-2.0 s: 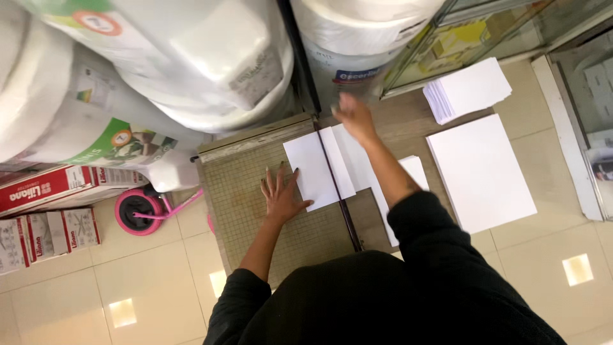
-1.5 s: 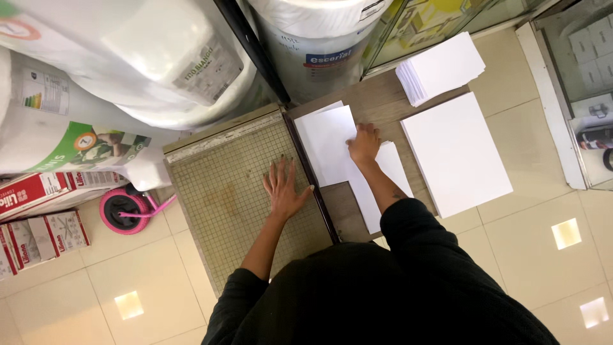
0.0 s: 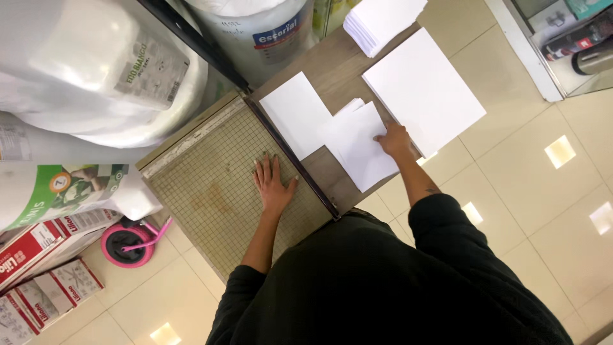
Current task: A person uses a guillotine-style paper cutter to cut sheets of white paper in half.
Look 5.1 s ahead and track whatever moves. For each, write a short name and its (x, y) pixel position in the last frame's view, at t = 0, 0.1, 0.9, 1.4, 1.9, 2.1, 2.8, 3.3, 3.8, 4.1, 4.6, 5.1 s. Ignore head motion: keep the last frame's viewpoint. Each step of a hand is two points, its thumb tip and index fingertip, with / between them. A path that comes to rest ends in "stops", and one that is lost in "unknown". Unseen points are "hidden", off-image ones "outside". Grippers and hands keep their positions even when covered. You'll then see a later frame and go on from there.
white half sheet of paper: (297, 114) (297, 114) (292, 106) (317, 60) (356, 136) (357, 143) (381, 152) (382, 144) hidden hidden hidden hidden
small pile of white half sheets: (352, 107) (352, 107) (352, 107) (352, 107) (352, 107) (352, 107) (375, 152) (366, 144) (353, 149) stops
left hand: (299, 178)/(277, 156) (298, 178)/(277, 156) (285, 182)/(271, 161) (283, 183)/(269, 162) (309, 178)/(290, 156) (336, 177)/(314, 155) (376, 180)/(339, 174) (376, 182)/(341, 153) (414, 178)/(397, 143) (427, 179)/(418, 146) (425, 176)/(421, 145) (359, 121)/(342, 105)
right hand: (376, 135)/(384, 122) (375, 136)/(387, 119) (310, 118)/(326, 95) (334, 76)/(335, 72) (375, 128)/(378, 122) (378, 138)/(386, 133) (373, 142)/(373, 122) (342, 126)/(334, 114) (438, 112)/(465, 80) (451, 123)/(473, 100) (470, 114)/(472, 113) (490, 69)/(491, 61)

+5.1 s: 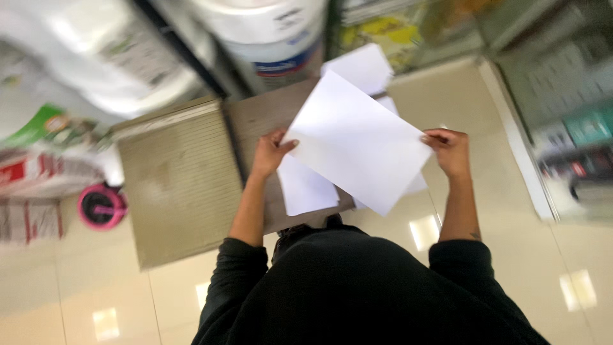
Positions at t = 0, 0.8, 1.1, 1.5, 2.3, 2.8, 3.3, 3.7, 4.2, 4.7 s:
black paper cutter blade arm: (172, 38) (172, 38) (172, 38) (172, 38) (172, 38) (172, 38) (172, 38) (172, 38) (172, 38) (139, 100)
white sheet of paper: (356, 142) (185, 193) (173, 188) (179, 164) (223, 138) (227, 138) (225, 139) (222, 137) (217, 137) (215, 148)
left hand: (298, 145)/(288, 128) (175, 243)/(175, 242) (155, 239)/(155, 236) (152, 208)/(150, 202) (184, 173)/(176, 160) (197, 173)/(186, 146) (199, 175)/(188, 147) (193, 169)/(182, 141) (189, 170)/(178, 141) (194, 176)/(184, 150)
right hand: (423, 139)/(424, 131) (240, 172)/(236, 161) (226, 171)/(225, 164) (251, 168)/(252, 162) (279, 149)/(281, 144) (281, 150)/(285, 147) (285, 135)/(288, 130) outside outside (66, 88)/(55, 62)

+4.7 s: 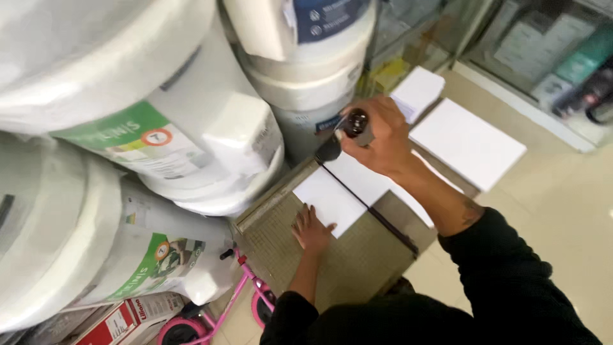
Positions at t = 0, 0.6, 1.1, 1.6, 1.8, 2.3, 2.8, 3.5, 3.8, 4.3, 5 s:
black paper cutter blade arm: (335, 144) (378, 211) (388, 206) (313, 108) (293, 103) (287, 115) stops
white sheet of paper: (343, 190) (346, 187) (333, 201) (330, 201) (331, 199) (346, 191) (355, 180) (389, 169) (415, 188) (416, 188) hidden
left hand: (336, 224)/(312, 207) (338, 229)/(314, 210) (341, 227)/(316, 209) (337, 221)/(313, 204) (339, 220)/(316, 204) (357, 210)/(333, 196) (353, 206)/(337, 199) (357, 227)/(344, 219) (361, 229)/(347, 222) (365, 234)/(348, 225) (489, 187)/(463, 176)
right hand: (340, 130)/(345, 106) (453, 279)/(455, 267) (463, 272)/(462, 250) (312, 94)/(302, 73) (291, 88)/(278, 75) (350, 173)/(354, 155) (372, 174)/(376, 160) (413, 161)/(413, 157) (440, 180)/(445, 175) (452, 187)/(459, 183) (504, 155)/(522, 136)

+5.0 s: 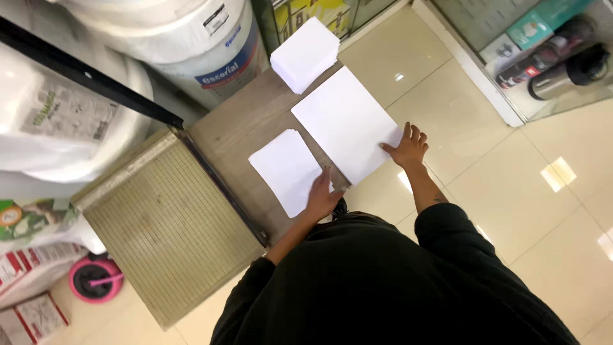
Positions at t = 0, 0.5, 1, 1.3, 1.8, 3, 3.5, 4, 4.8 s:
white sheet of paper: (347, 125) (345, 123) (344, 124) (338, 123) (266, 161) (197, 182) (209, 165) stops
left hand: (343, 187)/(327, 167) (357, 169)/(330, 164) (354, 169)/(329, 163) (319, 165)/(295, 161) (236, 200)/(233, 201) (177, 229)/(182, 231) (181, 219)/(156, 197) stops
right hand: (380, 145)/(405, 125) (381, 144)/(398, 125) (398, 131)/(401, 132) (398, 124)/(399, 122) (318, 124)/(312, 104) (243, 172)/(246, 162) (251, 151)/(253, 144) stops

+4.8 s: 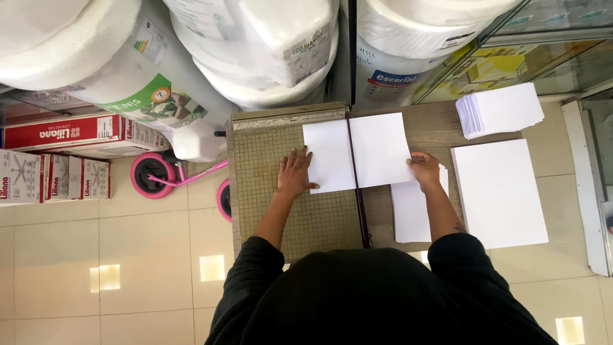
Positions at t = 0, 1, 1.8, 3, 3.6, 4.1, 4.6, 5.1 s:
black paper cutter blade arm: (352, 48) (352, 48) (379, 84) (374, 198) (386, 136) (364, 49) (376, 49) (376, 49)
white sheet of paper: (357, 153) (356, 153) (357, 159) (365, 158) (337, 162) (337, 160) (339, 160) (377, 161)
left hand: (317, 187)/(312, 153) (318, 184)/(313, 149) (321, 189)/(316, 155) (327, 193)/(319, 159) (324, 190)/(317, 157) (324, 192)/(317, 158) (332, 192)/(323, 157) (346, 197)/(339, 163)
right hand: (406, 161)/(410, 153) outside (380, 64)/(405, 40) (382, 294)/(391, 292) (372, 138)/(385, 116) (378, 61)/(363, 55) (357, 106)/(369, 104) (390, 158)/(399, 149)

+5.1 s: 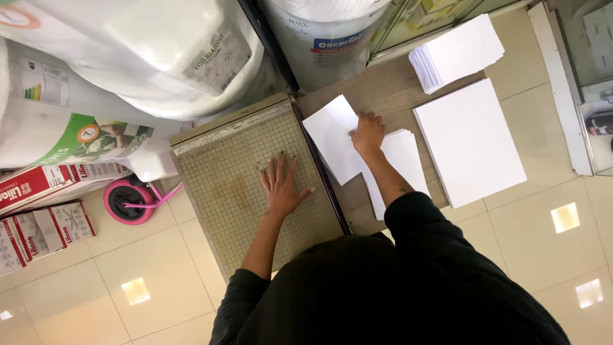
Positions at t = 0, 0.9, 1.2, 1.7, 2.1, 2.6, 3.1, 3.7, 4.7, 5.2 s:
white sheet of paper: (338, 139) (392, 165) (393, 174) (396, 175) hidden hidden hidden hidden hidden hidden
white sheet of paper: (469, 143) (469, 143) (469, 143) (469, 143) (469, 143) (469, 143) (469, 143) (471, 147) (474, 140) (403, 141)
left hand: (312, 191)/(295, 158) (363, 189)/(348, 170) (386, 190)/(365, 178) (380, 171)/(363, 157) (395, 135)/(383, 132) (393, 134)/(381, 134) (417, 193)/(415, 179) (451, 183)/(434, 174) (443, 174)/(416, 162) (339, 182)/(338, 183)
right hand: (351, 133)/(357, 121) (409, 159)/(418, 151) (410, 174)/(426, 158) (423, 183)/(439, 175) (445, 200)/(426, 203) (441, 199)/(425, 200) (484, 194)/(506, 193) (491, 187)/(526, 168) (527, 174)/(530, 173) (479, 142)/(474, 132)

